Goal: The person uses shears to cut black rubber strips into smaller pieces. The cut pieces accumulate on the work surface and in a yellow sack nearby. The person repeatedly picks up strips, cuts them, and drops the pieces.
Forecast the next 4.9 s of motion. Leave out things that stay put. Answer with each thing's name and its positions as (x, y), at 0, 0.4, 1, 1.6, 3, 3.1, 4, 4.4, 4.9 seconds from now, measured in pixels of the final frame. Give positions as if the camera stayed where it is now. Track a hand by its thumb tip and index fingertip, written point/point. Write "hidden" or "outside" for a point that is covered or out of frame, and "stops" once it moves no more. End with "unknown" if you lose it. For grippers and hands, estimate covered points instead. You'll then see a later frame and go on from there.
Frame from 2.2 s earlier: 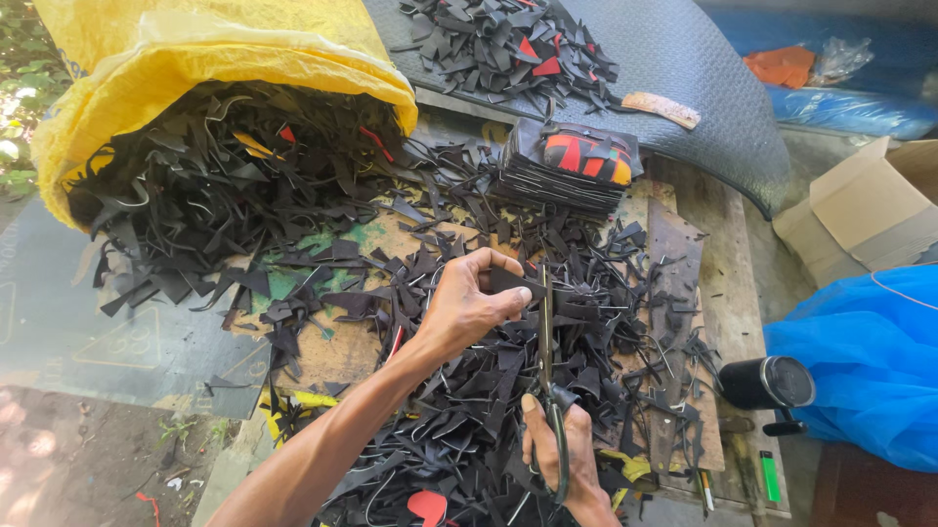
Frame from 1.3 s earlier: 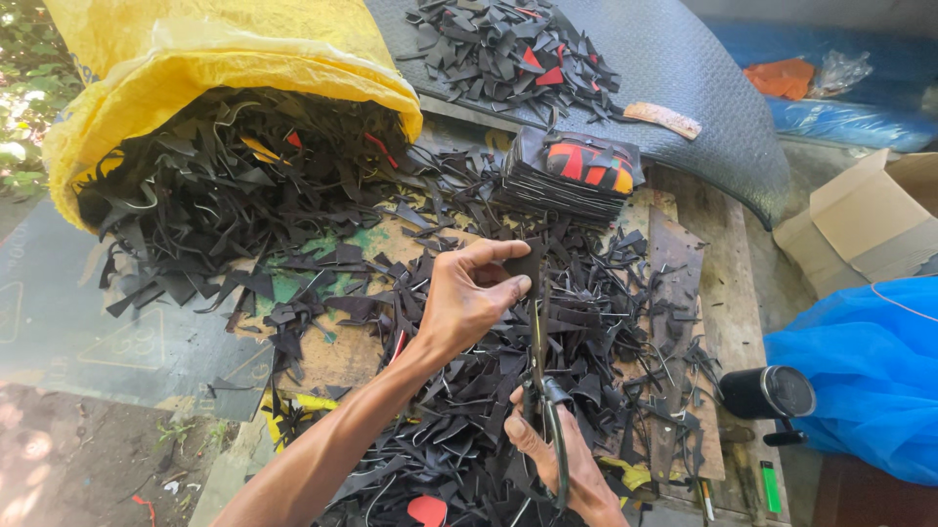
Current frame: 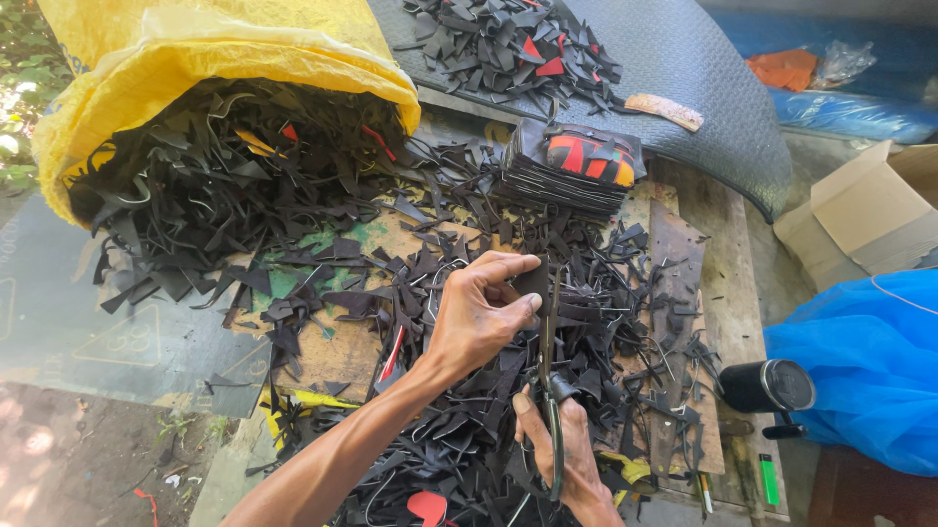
right hand: (519, 396)/(520, 404) (525, 396)/(525, 413) (506, 422)/(517, 412) (510, 409)/(520, 419) (510, 438)/(519, 403) (513, 429)/(523, 421) (508, 427)/(520, 418) (522, 409)/(523, 421) (525, 409)/(529, 434)

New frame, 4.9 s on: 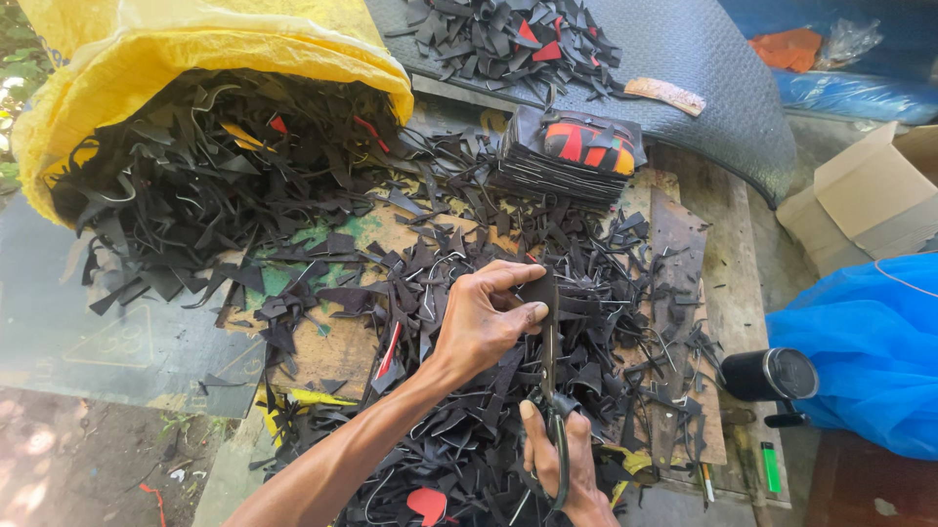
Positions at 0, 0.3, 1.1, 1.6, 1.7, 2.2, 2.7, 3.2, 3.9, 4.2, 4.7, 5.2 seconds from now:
large metal shears: (551, 395) (549, 398) (568, 375) (569, 381) (575, 384) (609, 397) (603, 392) (602, 398) (577, 395) (552, 407) (541, 406) (541, 401)
small black rubber piece: (538, 293) (537, 297) (533, 300) (497, 306) (473, 372) hidden hidden hidden hidden hidden hidden hidden
wide black rubber piece: hidden hidden hidden hidden hidden hidden hidden (474, 297) (487, 296) (468, 275) (478, 281) (496, 292)
left hand: (543, 309)/(547, 273) (544, 313)/(546, 277) (531, 318)/(513, 270) (487, 310)/(494, 281) (455, 373)/(481, 362) (505, 288)/(480, 229) (448, 334)/(433, 307) (451, 311)/(449, 287) (480, 299)/(482, 273) (473, 284)/(471, 265) (498, 298)/(493, 292) (515, 310)/(507, 303)
right hand: (523, 407)/(528, 432) (523, 409)/(527, 435) (544, 392)/(545, 426) (544, 400)/(551, 432) (550, 403)/(555, 435) (581, 411)/(579, 435) (578, 408)/(578, 432) (577, 414)/(578, 441) (545, 421)/(550, 434) (527, 433)/(536, 440) (511, 437)/(520, 427) (513, 417)/(517, 430)

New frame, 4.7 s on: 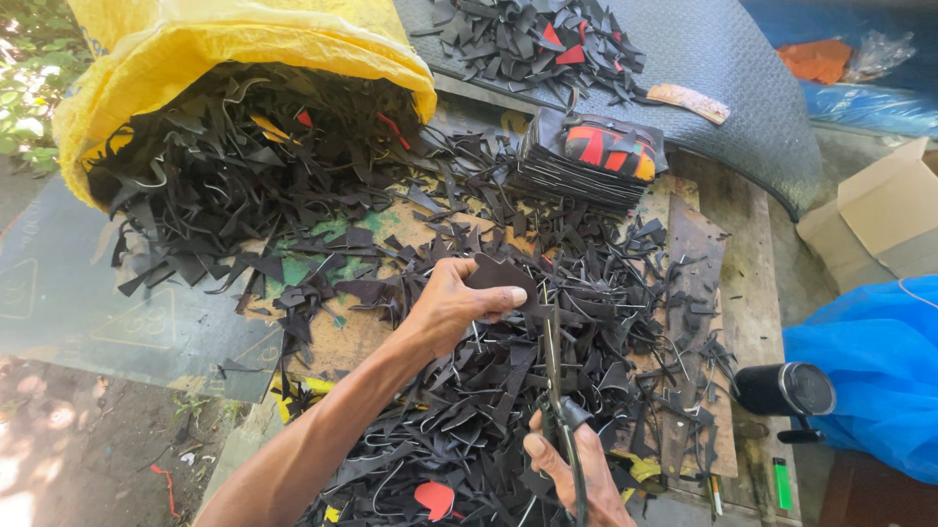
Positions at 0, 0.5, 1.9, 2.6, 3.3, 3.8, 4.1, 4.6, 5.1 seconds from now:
large metal shears: (557, 407) (558, 401) (553, 392) (560, 389) (562, 391) (563, 393) (563, 394) (564, 398) (569, 386)
wide black rubber piece: (501, 278) (519, 290) (536, 277) (547, 292) (549, 293) (549, 293) (549, 293) (550, 303) (554, 306)
left hand: (521, 296)/(515, 290) (537, 308)/(529, 301) (533, 297)/(538, 253) (545, 316)/(550, 265) (551, 317)/(552, 265) (551, 315)/(553, 265) (551, 315)/(553, 264) (556, 323)/(557, 273) (555, 331)/(541, 266)
right hand: (527, 436)/(534, 426) (529, 415)/(532, 429) (523, 429)/(525, 408) (526, 415)/(531, 405) (536, 407)/(533, 410) (541, 407)/(539, 421) (541, 407)/(544, 436) (538, 410)/(540, 429) (540, 400)/(546, 431)

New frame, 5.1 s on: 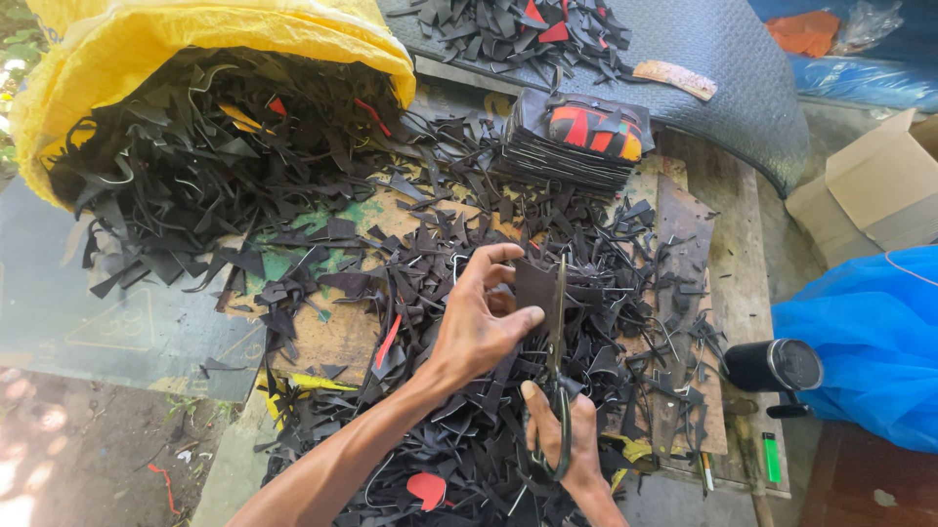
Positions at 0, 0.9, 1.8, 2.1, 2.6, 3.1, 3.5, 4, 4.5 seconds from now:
large metal shears: (555, 372) (546, 376) (560, 374) (560, 375) (573, 377) (620, 413) (590, 378) (647, 331) (643, 380)
wide black rubber piece: (536, 293) (518, 277) (501, 263) (476, 344) (592, 10) hidden hidden hidden hidden
heap of black rubber scraps: (517, 341) (517, 341) (517, 341) (517, 341) (517, 341) (526, 340) (545, 334) (554, 304) (536, 321)
left hand: (537, 318)/(521, 252) (519, 289)/(532, 271) (498, 277)/(496, 245) (476, 331)/(496, 316) (465, 266)/(430, 202) (509, 366)/(443, 279) (518, 352)/(482, 279) (494, 328)/(484, 303) (454, 326)/(424, 286)
right hand: (526, 387)/(533, 417) (524, 392)/(524, 405) (539, 391)/(546, 418) (538, 390)/(546, 416) (554, 398)/(557, 419) (601, 417)/(613, 447) (577, 388)/(580, 413) (623, 357)/(632, 388) (619, 396)/(620, 423)

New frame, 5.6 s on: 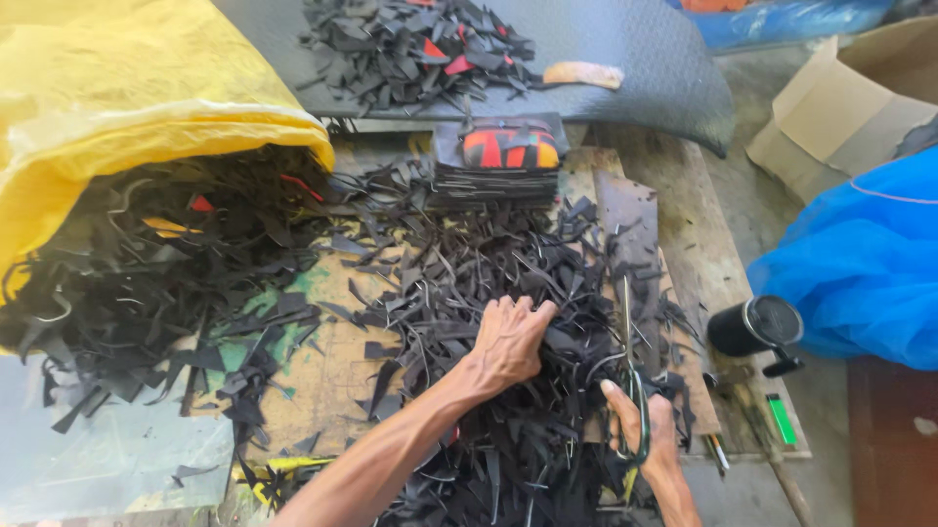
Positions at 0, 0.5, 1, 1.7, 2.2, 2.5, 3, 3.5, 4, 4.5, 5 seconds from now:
large metal shears: (629, 369) (629, 371) (610, 353) (626, 351) (631, 356) (637, 350) (635, 352) (609, 344) (601, 383) (561, 371) (622, 386)
heap of black rubber scraps: (528, 325) (513, 349) (530, 332) (513, 331) (517, 324) (543, 328) (547, 333) (489, 352) (514, 346) (496, 336) (483, 362)
left hand: (533, 346)/(551, 308) (438, 376)/(375, 310) (503, 364)/(489, 317) (476, 402)/(448, 347) (439, 281)/(394, 258) (456, 303)/(448, 288) (496, 355)/(486, 316) (398, 379)/(371, 320) (488, 374)/(418, 312) (467, 390)/(456, 329) (362, 385)/(352, 351)
right hand: (607, 381)/(611, 409) (620, 395)/(645, 425) (599, 379)/(606, 395) (605, 372)/(617, 397) (614, 372)/(624, 397) (626, 374)/(635, 396) (624, 369)/(629, 392) (587, 367)/(590, 384) (591, 403)/(604, 428) (556, 397)/(559, 409) (598, 400)/(611, 429)

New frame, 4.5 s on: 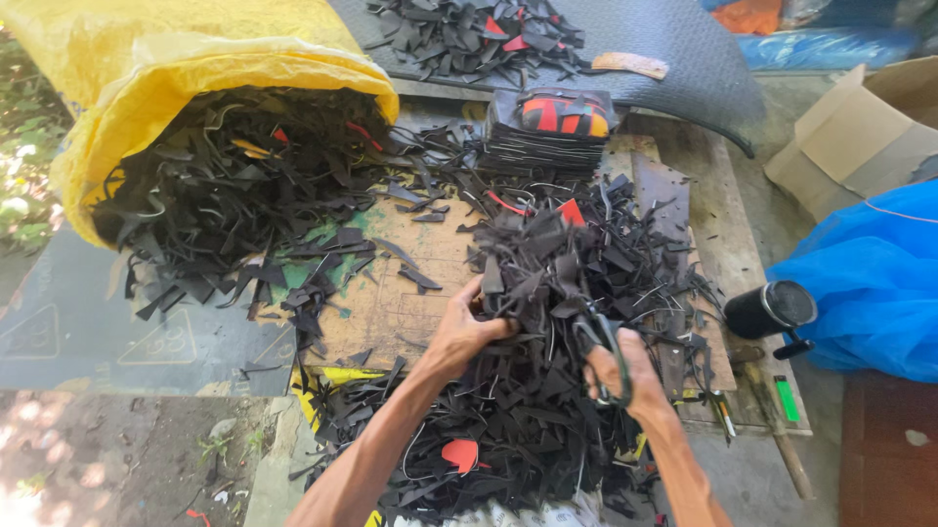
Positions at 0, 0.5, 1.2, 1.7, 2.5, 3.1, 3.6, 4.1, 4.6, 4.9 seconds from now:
large metal shears: (595, 325) (645, 350) (640, 345) (633, 344) (609, 353) (568, 374) (575, 374) (550, 376) (556, 363) (558, 365)
narrow black rubber strip: hidden hidden hidden hidden (484, 290) (480, 268) (483, 258) (488, 249) (510, 271) (511, 276)
heap of black rubber scraps: (545, 281) (533, 300) stops
left hand: (513, 327)/(503, 280) (408, 325)/(400, 296) (400, 256)/(396, 221) (422, 302)/(420, 296) (470, 297)/(471, 275) (474, 273)/(465, 247) (476, 268)/(473, 252) (476, 255)/(471, 260) (503, 275)/(489, 286) (507, 279)/(496, 284)
right hand: (588, 347)/(589, 359) (622, 360)/(630, 389) (621, 360)/(625, 383) (611, 357)/(619, 382) (586, 370)/(598, 394) (545, 398)/(556, 418) (547, 399)/(554, 409) (520, 414)/(528, 404) (532, 382)/(529, 385) (539, 382)/(543, 409)

